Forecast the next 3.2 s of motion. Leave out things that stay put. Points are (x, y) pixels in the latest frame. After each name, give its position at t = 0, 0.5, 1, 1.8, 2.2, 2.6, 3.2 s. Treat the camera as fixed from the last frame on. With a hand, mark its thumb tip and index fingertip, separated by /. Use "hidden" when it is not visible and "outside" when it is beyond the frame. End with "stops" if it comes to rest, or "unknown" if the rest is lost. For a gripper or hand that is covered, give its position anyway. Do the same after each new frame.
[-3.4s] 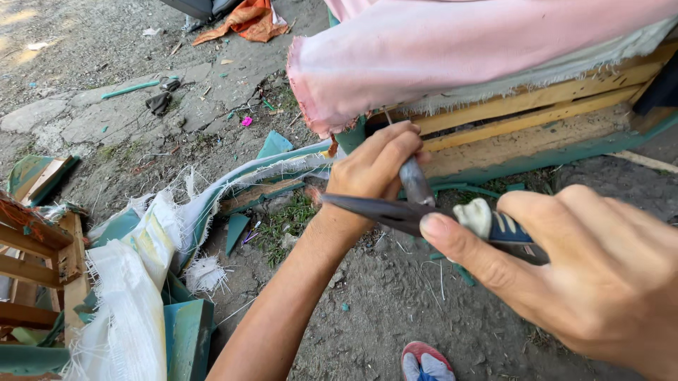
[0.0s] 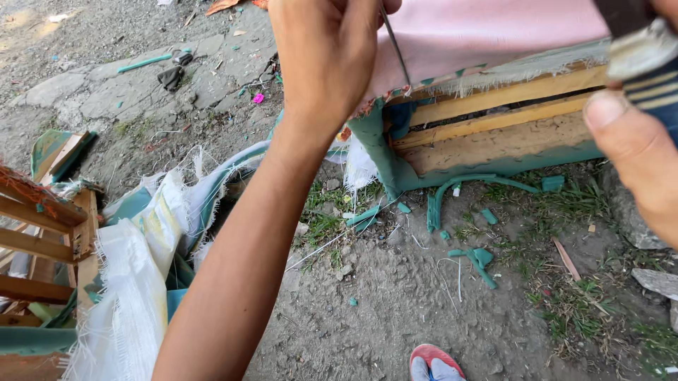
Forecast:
needle-nose pliers with blue and white handles: (639, 48) (541, 103) (447, 167) (419, 160) (418, 151) (423, 151) (435, 153)
screwdriver with gray metal handle: (383, 16) (375, 27) (368, 37) (351, 155) (365, 165) (366, 170) (395, 146)
right hand: (595, 104)/(617, 55) (531, 149)/(549, 79) (448, 193)/(438, 164) (412, 180)/(415, 152) (408, 170)/(418, 141) (411, 166)/(420, 143) (456, 161)/(426, 184)

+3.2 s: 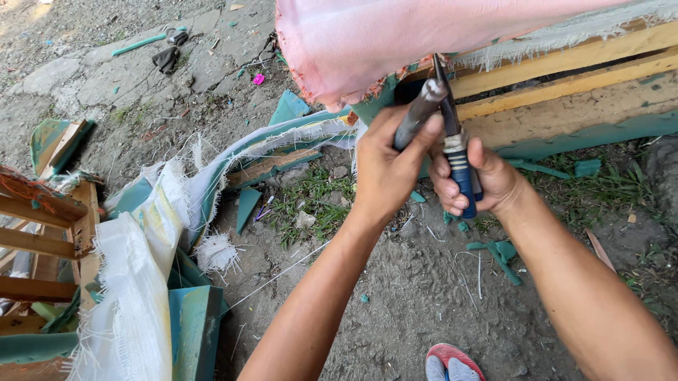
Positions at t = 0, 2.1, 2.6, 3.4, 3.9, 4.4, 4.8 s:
needle-nose pliers with blue and white handles: (453, 135) (422, 155) (420, 155) (433, 164) (436, 158) (440, 178) (444, 237)
screwdriver with gray metal handle: (408, 129) hidden hidden (346, 200) (398, 145) (354, 167) (332, 159)
pink upholstery fabric: (418, 25) (418, 25) (418, 25) (418, 25) (418, 25) (418, 25) (380, 53)
right hand: (479, 145)/(443, 171) (419, 180)/(418, 170) (417, 181)/(416, 173) (459, 171)/(436, 208) (433, 195)/(443, 171) (471, 194)/(429, 214) (454, 274)/(436, 258)

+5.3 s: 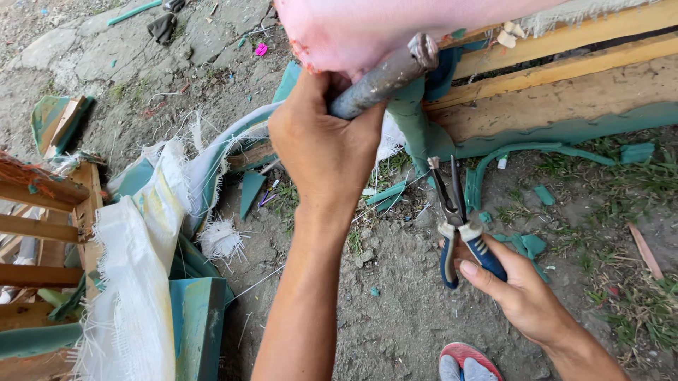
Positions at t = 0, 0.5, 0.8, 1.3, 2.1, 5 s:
needle-nose pliers with blue and white handles: (459, 223) (426, 154) (402, 143) (444, 159) (430, 143) (453, 157)
screwdriver with gray metal handle: (347, 104) (336, 100) (313, 51) (295, 99) (378, 123) outside
pink upholstery fabric: (387, 19) (408, 18) (420, 18) (405, 19) (412, 20) (538, 2)
left hand: (393, 60)/(352, 74) (379, 56)/(367, 96) (365, 10)/(368, 71) (352, 57)/(364, 108) (414, 107)/(401, 119) (431, 43)/(426, 1)
right hand: (464, 265)/(450, 240) (427, 201)/(416, 164) (402, 179)/(389, 147) (485, 181)/(444, 217) (418, 185)/(396, 160) (443, 210)/(423, 187)

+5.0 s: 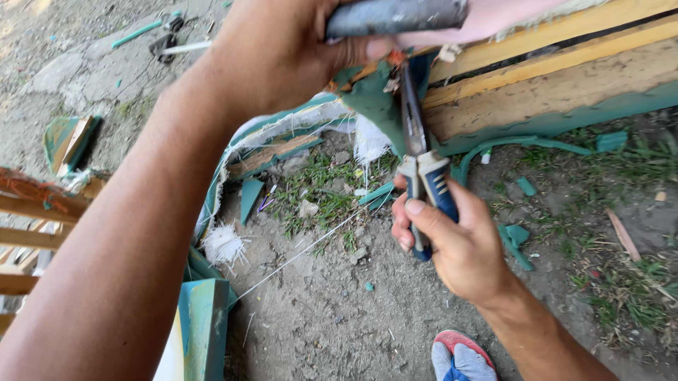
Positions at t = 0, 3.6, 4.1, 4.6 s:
needle-nose pliers with blue and white handles: (421, 157) (430, 117) (447, 71) (470, 151)
screwdriver with gray metal handle: (339, 22) hidden hidden (403, 1)
pink upholstery fabric: (482, 16) hidden hidden (452, 19)
right hand: (413, 204)/(397, 185) (420, 145)/(411, 153) (422, 64)/(445, 55) (448, 155)/(456, 142)

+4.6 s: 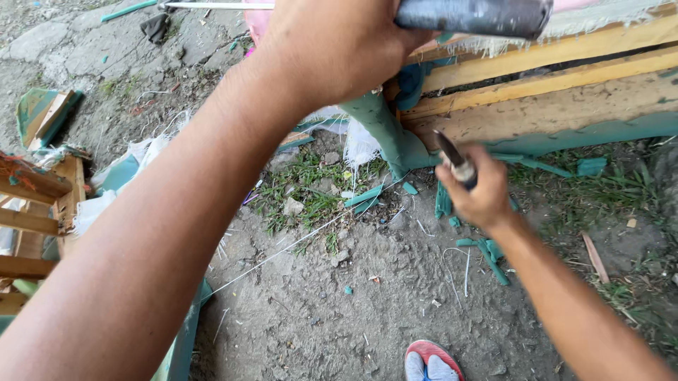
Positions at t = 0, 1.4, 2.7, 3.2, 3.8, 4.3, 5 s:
needle-nose pliers with blue and white handles: (460, 166) (586, 40) (564, 92) outside hidden hidden outside
screwdriver with gray metal handle: (408, 13) (235, 138) (312, 138) (353, 191) (362, 163) (357, 132) outside
pink upholstery fabric: (456, 37) outside stops
left hand: (427, 35)/(411, 9) (255, 133)/(315, 128) (376, 145)/(349, 121) (426, 181)/(396, 148) (434, 158)/(401, 131) (424, 129)/(403, 98) outside
right hand: (438, 168)/(447, 155) (546, 79)/(608, 40) (511, 168)/(540, 111) outside unknown

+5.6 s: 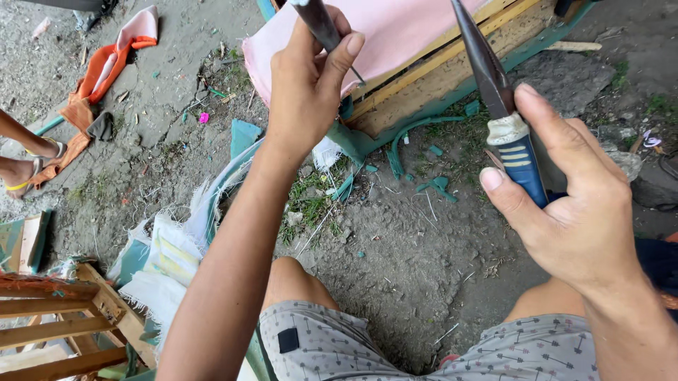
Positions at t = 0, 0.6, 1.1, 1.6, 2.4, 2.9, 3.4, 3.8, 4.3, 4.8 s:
needle-nose pliers with blue and white handles: (505, 122) (516, 171) (518, 192) (499, 204) (497, 192) (499, 189) (500, 192) (499, 192) (495, 191) (528, 204)
screwdriver with gray metal handle: (327, 37) (327, 59) (293, 45) (296, 44) hidden hidden (369, 65) (360, 75) (349, 89) (402, 146)
left hand: (353, 44)/(337, 38) (353, 62)/(339, 55) (294, 15)/(288, 21) (308, 29)/(302, 31) unknown
right hand: (491, 178)/(529, 99) (500, 215)/(532, 151) (507, 231)/(534, 181) (496, 233)/(504, 200) (493, 205)/(493, 191) (494, 199)/(492, 192) (495, 204)/(497, 191) (493, 203)/(492, 192) (490, 203)/(492, 190) (502, 223)/(542, 196)

